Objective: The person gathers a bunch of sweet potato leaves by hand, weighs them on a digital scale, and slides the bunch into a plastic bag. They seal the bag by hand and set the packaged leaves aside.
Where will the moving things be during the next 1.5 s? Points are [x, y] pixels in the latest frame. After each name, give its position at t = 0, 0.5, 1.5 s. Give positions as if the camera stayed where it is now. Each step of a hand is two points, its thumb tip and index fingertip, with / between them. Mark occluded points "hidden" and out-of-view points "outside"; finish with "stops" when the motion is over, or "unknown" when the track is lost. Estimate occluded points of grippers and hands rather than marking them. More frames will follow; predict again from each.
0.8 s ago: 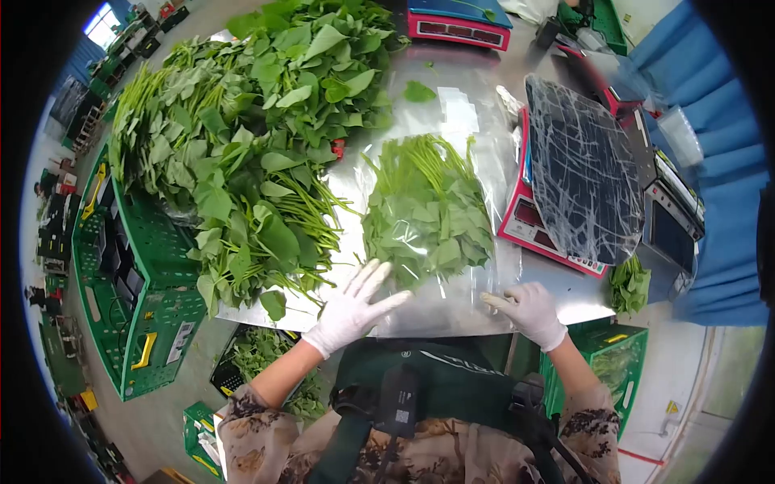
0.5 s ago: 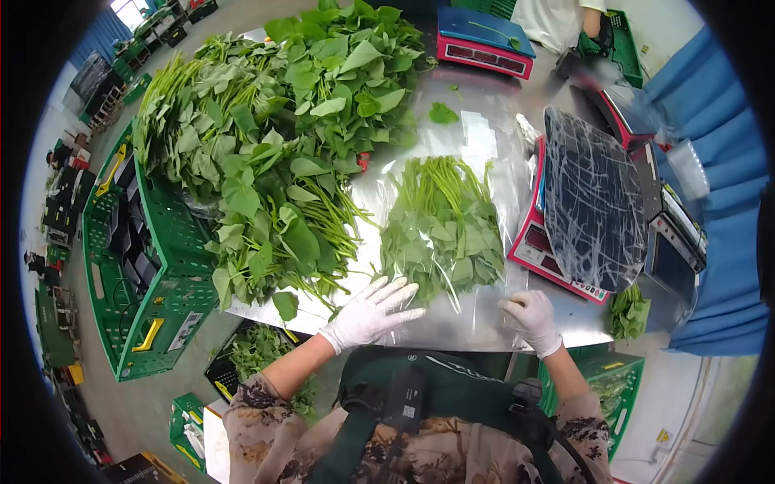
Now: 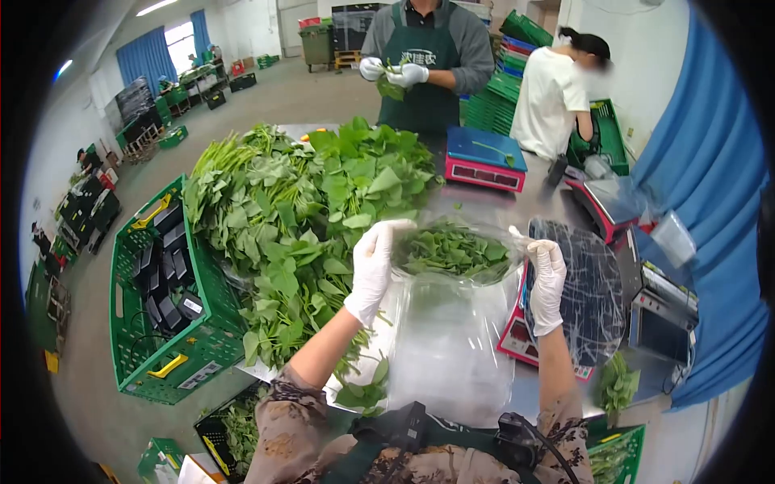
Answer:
clear plastic bag of sweet potato leaves: [453, 250] [426, 315] [429, 323]
left hand: [389, 224]/[408, 228] [360, 308]/[374, 317] [425, 346]/[424, 318]
right hand: [538, 247]/[528, 250] [493, 317]/[484, 326] [466, 346]/[466, 352]

